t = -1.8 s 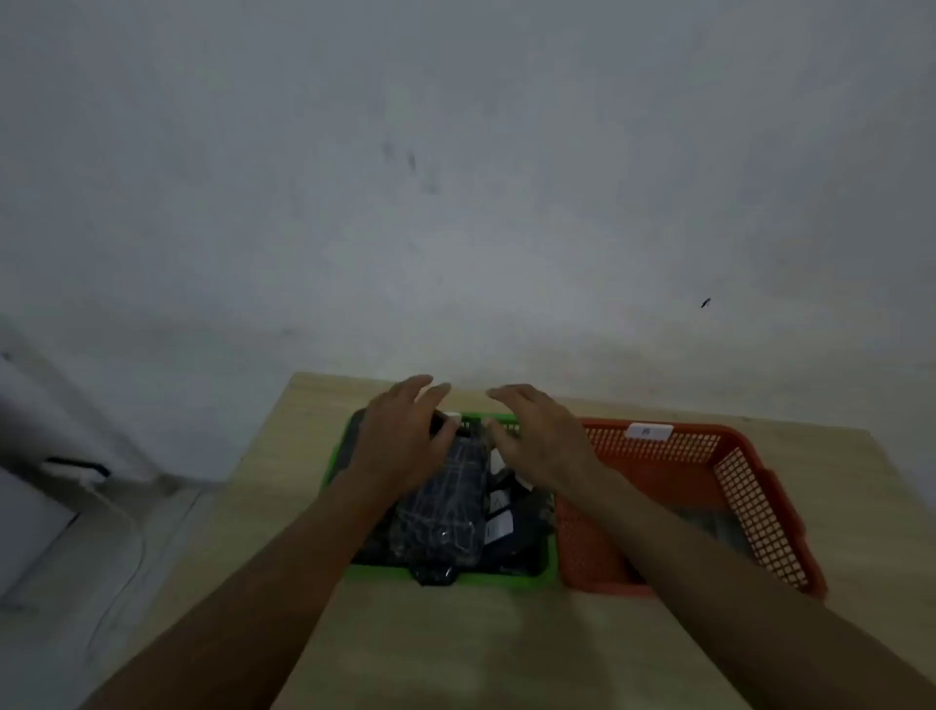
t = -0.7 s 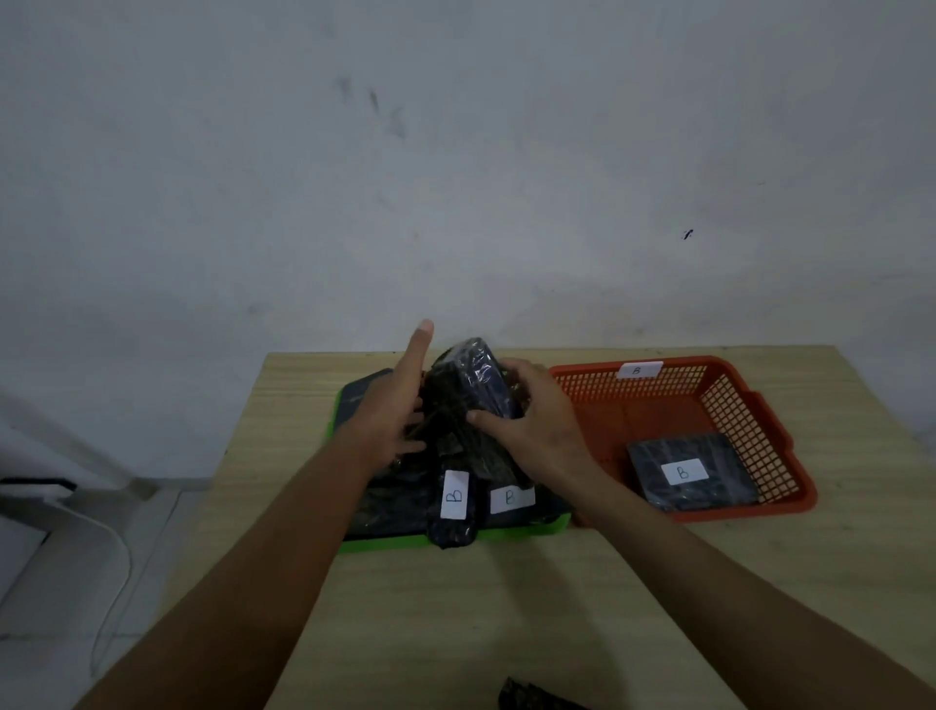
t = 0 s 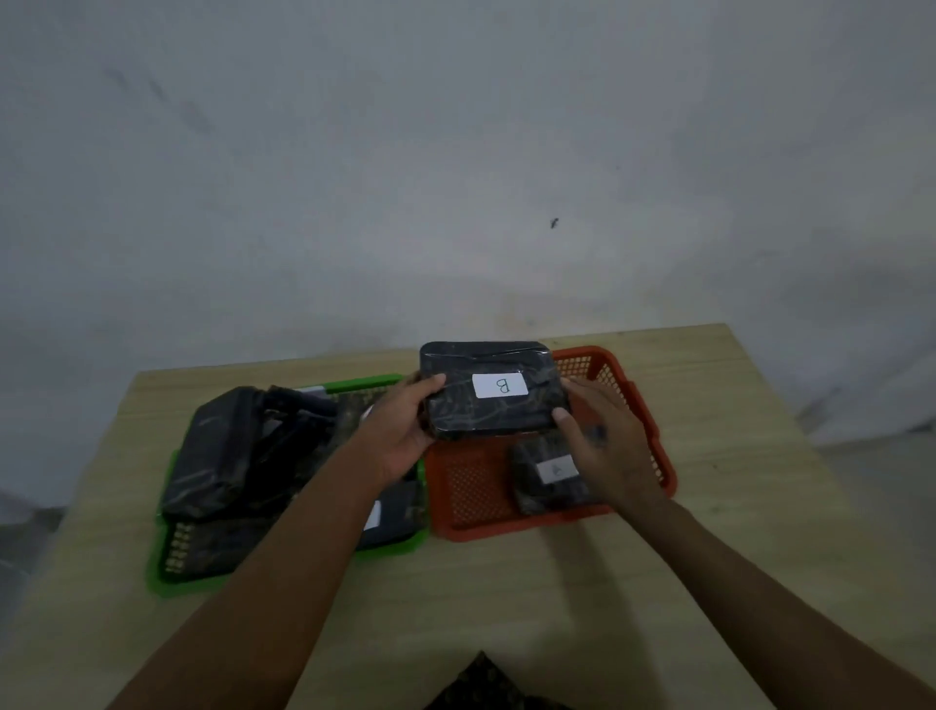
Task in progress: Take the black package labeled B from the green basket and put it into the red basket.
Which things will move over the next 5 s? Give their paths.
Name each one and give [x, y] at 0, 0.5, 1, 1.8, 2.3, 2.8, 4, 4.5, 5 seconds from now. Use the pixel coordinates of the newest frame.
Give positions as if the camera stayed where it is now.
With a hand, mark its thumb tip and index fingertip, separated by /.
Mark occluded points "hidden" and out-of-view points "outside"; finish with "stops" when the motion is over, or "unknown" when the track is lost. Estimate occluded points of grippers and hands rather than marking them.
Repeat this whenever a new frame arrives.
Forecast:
large black wrapped package labeled B: [490, 388] [561, 374] [593, 353] [543, 390] [552, 394] [567, 403] stops
large black wrapped package labeled B: [214, 451] [214, 451] [214, 451] [214, 451] [214, 451] [214, 451] [214, 451] [225, 446] [210, 405]
left hand: [447, 382]/[457, 374] [527, 393]/[528, 384] [515, 353]/[499, 341] [494, 361]/[492, 360] [530, 395]/[506, 387] [543, 408]/[519, 394] [277, 375]/[277, 364] [192, 435]/[195, 427] [169, 401]/[204, 402]
right hand: [559, 408]/[566, 381] [628, 380]/[626, 376] [611, 351]/[614, 314] [539, 408]/[535, 351] [602, 385]/[620, 354] [630, 389]/[618, 402] [341, 404]/[349, 385] [225, 418]/[239, 433] [239, 370]/[228, 360]

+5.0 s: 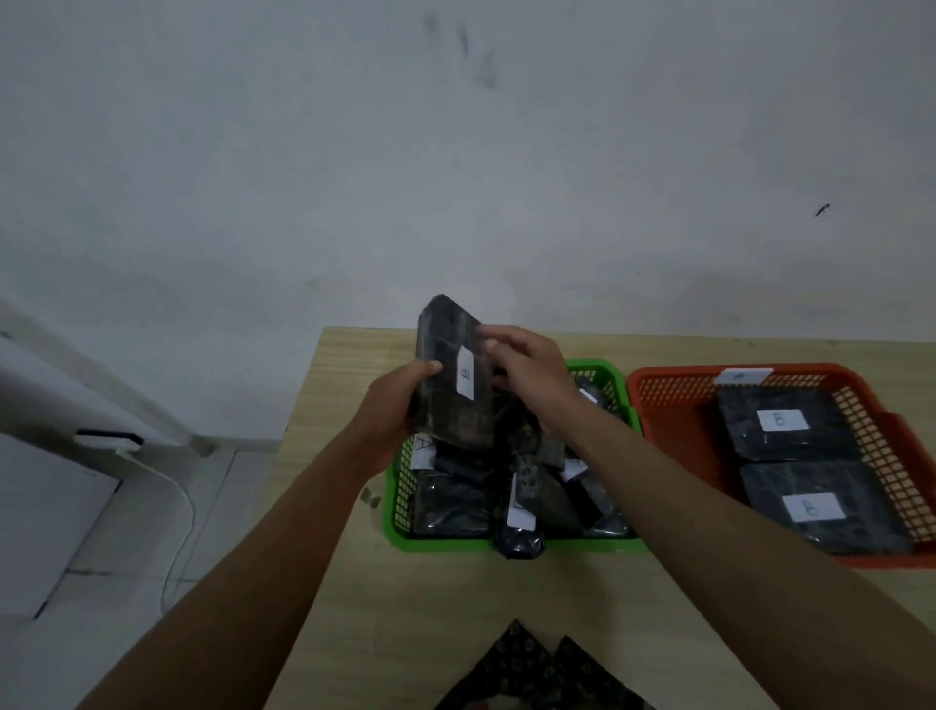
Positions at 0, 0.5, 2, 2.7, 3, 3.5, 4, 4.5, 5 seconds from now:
large black wrapped package labeled B: [455, 372] [670, 376] [715, 465] stops
small black package labeled B: hidden hidden [612, 408] [593, 388] [627, 382] [716, 431] [662, 413] [674, 412] [674, 412]
narrow olive-black package labeled B: [586, 409] [586, 409] [586, 409] [586, 409] [586, 409] [586, 409] [586, 409] [608, 397] [621, 396]
left hand: [438, 365]/[456, 369] [625, 361]/[639, 379] [612, 401]/[599, 393] [569, 362]/[566, 392] [617, 372]/[616, 375] [682, 438]/[666, 428] [669, 448]/[632, 412] [578, 388]/[568, 384] [595, 368]/[582, 368]
right hand: [491, 341]/[478, 329] [702, 372]/[697, 363] [657, 437]/[652, 414] [608, 415]/[613, 389] [640, 436]/[648, 389] [730, 419]/[737, 409] [677, 402]/[674, 406] [591, 438]/[598, 398] [635, 407]/[622, 377]

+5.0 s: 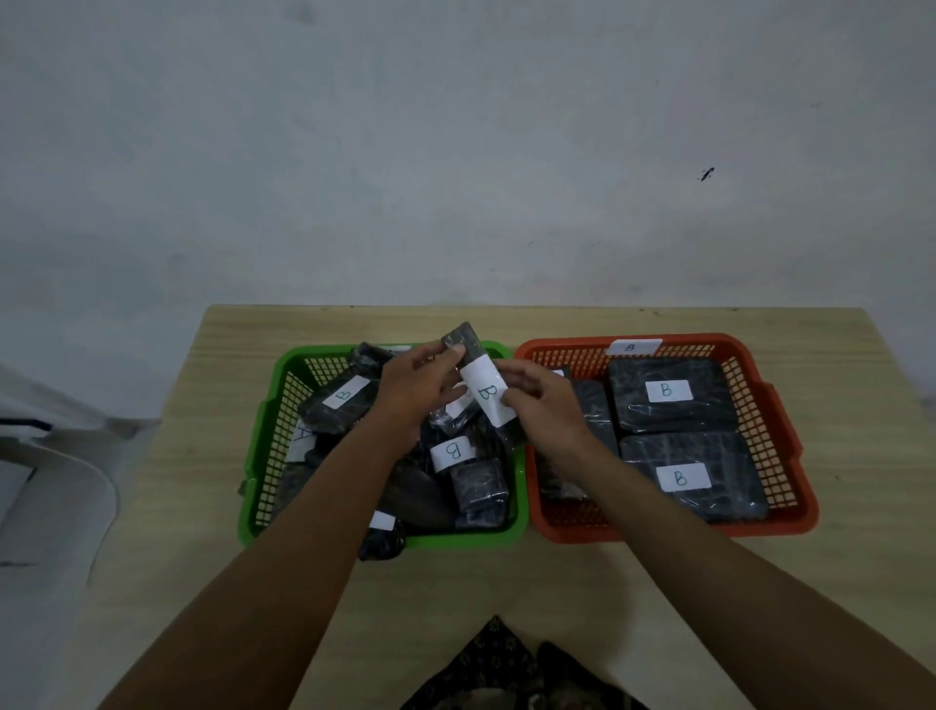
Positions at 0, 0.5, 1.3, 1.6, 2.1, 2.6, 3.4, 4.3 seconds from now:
narrow olive-black package labeled B: [484, 384] [618, 412] [598, 393] [595, 407] stops
long black package labeled B: [420, 495] [420, 495] [420, 495] [420, 495] [498, 441] [656, 457] [629, 413] [627, 406]
left hand: [463, 353]/[457, 351] [555, 394]/[534, 381] [547, 379]/[524, 366] [486, 403]/[474, 385] [457, 414]/[422, 396] [565, 425]/[548, 407] [541, 431]/[544, 420] [434, 395]/[430, 375]
right hand: [504, 393]/[491, 362] [623, 409]/[631, 398] [577, 407]/[572, 398] [495, 417]/[496, 418] [549, 423]/[535, 410] [660, 465]/[670, 452] [630, 420]/[632, 408] [461, 410]/[439, 384]

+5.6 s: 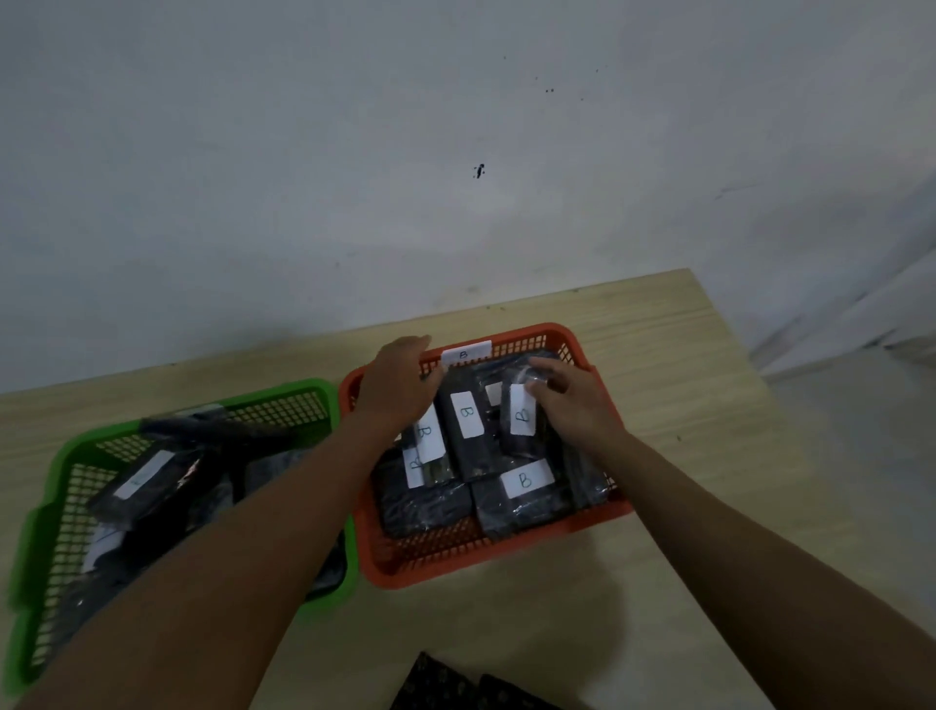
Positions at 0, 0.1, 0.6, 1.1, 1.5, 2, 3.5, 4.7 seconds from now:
small shiny black package labeled B: [522, 411] [514, 406] [497, 392] stops
small black package labeled A: hidden hidden hidden [305, 545] [288, 506] [349, 502] hidden hidden
left hand: [441, 365]/[427, 339] [437, 355]/[425, 335] [426, 358]/[421, 345] [274, 499]/[276, 482] [234, 517]/[255, 490] [299, 490]/[313, 490] [351, 477]/[321, 437] [213, 615]/[160, 579]
right hand: [528, 379]/[528, 356] [520, 371]/[520, 352] [492, 358]/[492, 351] [300, 557]/[281, 511] [285, 521]/[281, 496] [346, 493]/[350, 484] [403, 458]/[412, 445] [210, 546]/[217, 528]

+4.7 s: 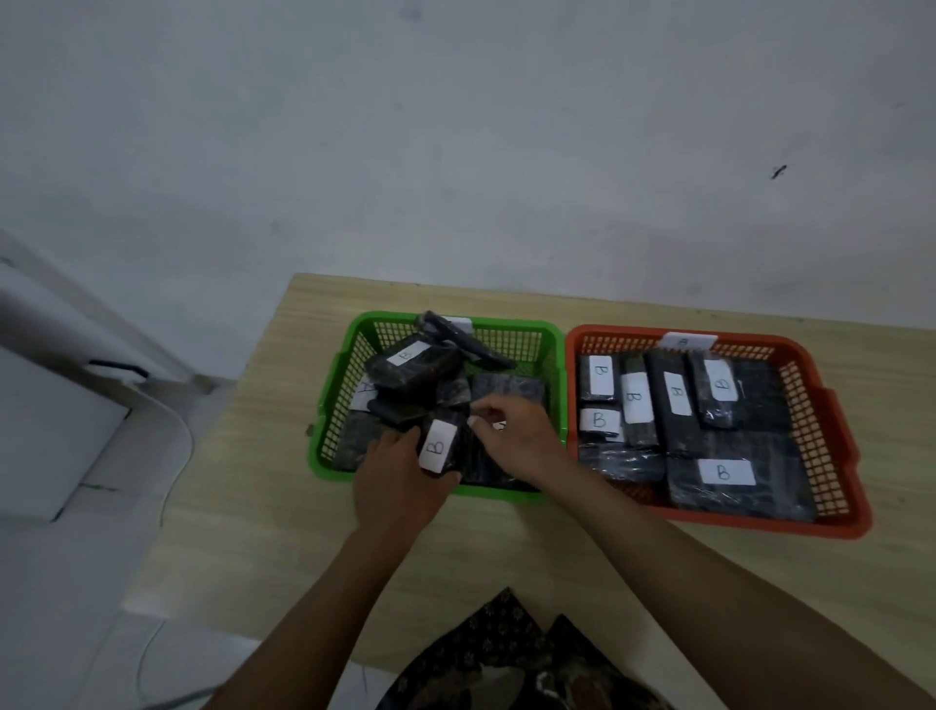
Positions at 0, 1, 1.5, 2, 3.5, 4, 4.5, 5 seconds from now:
oblong black package labeled B: [439, 445] [678, 463] [624, 467] stops
long black package labeled A: [360, 442] [360, 442] [360, 442] [360, 442] [403, 444] [395, 456] stops
flat shiny black package labeled B: hidden [415, 411] [415, 411] [415, 411] hidden [406, 366] [466, 398] [480, 425]
left hand: [459, 468]/[423, 429] [601, 428]/[596, 394] [579, 431]/[581, 417] [553, 414]/[543, 388] [362, 427]/[367, 404] [394, 387]/[394, 363] [449, 415]/[454, 378] [376, 359]/[374, 346]
right hand: [471, 416]/[470, 407] [691, 462]/[705, 439] [640, 460]/[661, 448] [617, 437]/[629, 423] [446, 391]/[458, 389] [431, 369]/[443, 390] [508, 377]/[488, 402] [426, 342]/[450, 365]

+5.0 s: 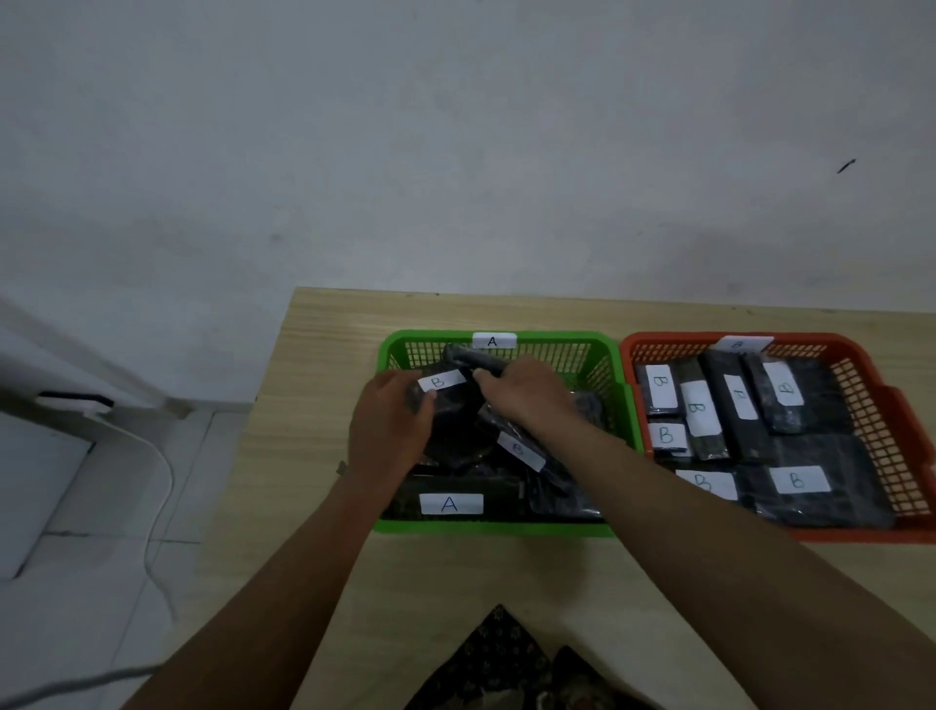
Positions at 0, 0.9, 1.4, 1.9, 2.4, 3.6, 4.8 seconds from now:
squarish black package labeled B: [446, 389] [645, 405] [845, 466] [865, 477] [859, 478] [859, 478] hidden
long flat black package labeled B: [474, 359] [474, 359] [474, 359] [474, 359] [474, 359] [544, 391] [769, 434]
left hand: [429, 391]/[422, 376] [616, 390]/[584, 360] [829, 438]/[799, 411] [853, 450]/[814, 424] [745, 427]/[732, 403] [552, 376]/[546, 394] [809, 412]/[788, 401]
right hand: [478, 366]/[501, 388] [676, 418]/[691, 395] outside outside/[904, 449] [857, 440]/[854, 416] [595, 437]/[590, 408] [843, 409]/[845, 392]

